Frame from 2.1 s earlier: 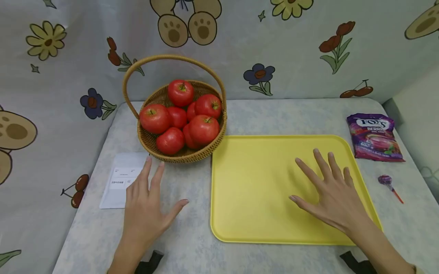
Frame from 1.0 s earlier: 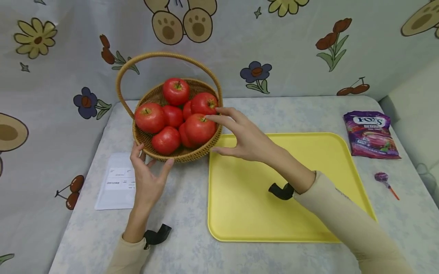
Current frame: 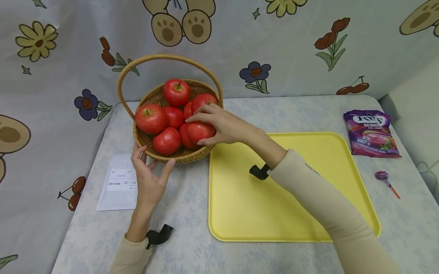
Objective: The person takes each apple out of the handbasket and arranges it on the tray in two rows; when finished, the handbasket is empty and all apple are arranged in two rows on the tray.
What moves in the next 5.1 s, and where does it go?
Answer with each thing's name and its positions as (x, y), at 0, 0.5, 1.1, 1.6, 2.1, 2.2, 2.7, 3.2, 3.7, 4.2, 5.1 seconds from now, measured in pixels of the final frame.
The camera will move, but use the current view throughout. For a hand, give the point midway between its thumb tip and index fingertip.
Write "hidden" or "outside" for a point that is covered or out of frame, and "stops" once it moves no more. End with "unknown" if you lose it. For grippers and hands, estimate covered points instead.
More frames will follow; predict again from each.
red apple: (200, 132) (200, 132) (201, 125) (222, 125) (239, 139) (240, 141) (240, 149) (238, 153) (237, 154) (237, 155) (233, 155)
right hand: (195, 133) (194, 134) (195, 128) (219, 129) (236, 145) (238, 147) (239, 152) (236, 158) (234, 160) (234, 160) (208, 138)

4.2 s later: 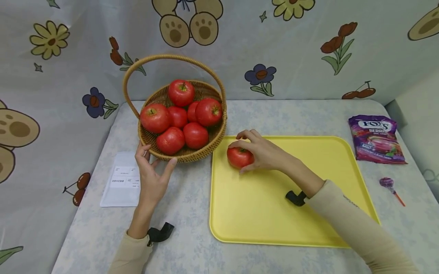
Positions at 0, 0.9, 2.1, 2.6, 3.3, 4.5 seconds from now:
red apple: (155, 118) (155, 118) (155, 118) (155, 118) (162, 114) (198, 122)
right hand: (238, 161) (212, 138) (163, 119) (152, 117) (160, 115) (199, 123)

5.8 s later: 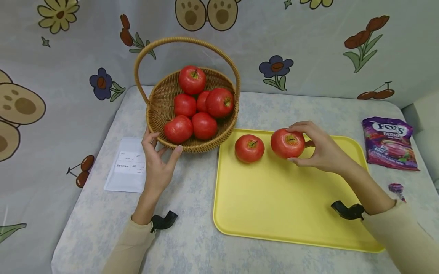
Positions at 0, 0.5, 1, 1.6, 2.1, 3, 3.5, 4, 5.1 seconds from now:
red apple: (287, 143) (284, 151) (284, 154) (284, 155) (280, 155) stops
right hand: (293, 146) (288, 154) (287, 157) (287, 157) (279, 140) (205, 109) (209, 107) (211, 109) (216, 112)

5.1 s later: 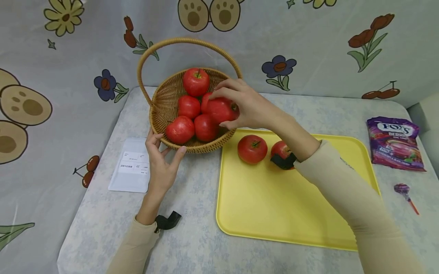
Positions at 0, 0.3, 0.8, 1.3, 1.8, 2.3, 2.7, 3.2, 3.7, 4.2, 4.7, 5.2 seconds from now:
red apple: (224, 110) (248, 112) (298, 134) (323, 151) (321, 158) stops
right hand: (219, 112) (245, 116) (297, 137) (321, 155) (319, 162) (316, 162) (316, 161) (292, 136) (236, 126) (210, 113) (199, 89) (196, 82)

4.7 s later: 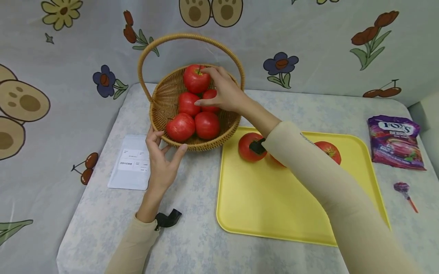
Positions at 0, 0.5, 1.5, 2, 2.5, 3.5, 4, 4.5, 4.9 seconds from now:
red apple: (196, 78) (197, 79) (195, 79) (195, 77) (198, 86) (238, 107) (275, 120) (308, 126) (329, 129)
right hand: (200, 86) (197, 79) (193, 78) (192, 76) (195, 86) (240, 111) (278, 124) (312, 131) (333, 132)

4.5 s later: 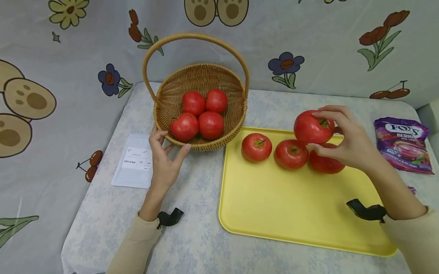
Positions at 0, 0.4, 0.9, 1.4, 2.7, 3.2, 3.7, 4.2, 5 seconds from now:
red apple: (314, 127) (335, 131) (369, 137) (374, 151) (360, 162) stops
right hand: (318, 133) (339, 134) (374, 139) (379, 153) (364, 168) (367, 167) (350, 146) (274, 133) (207, 123)

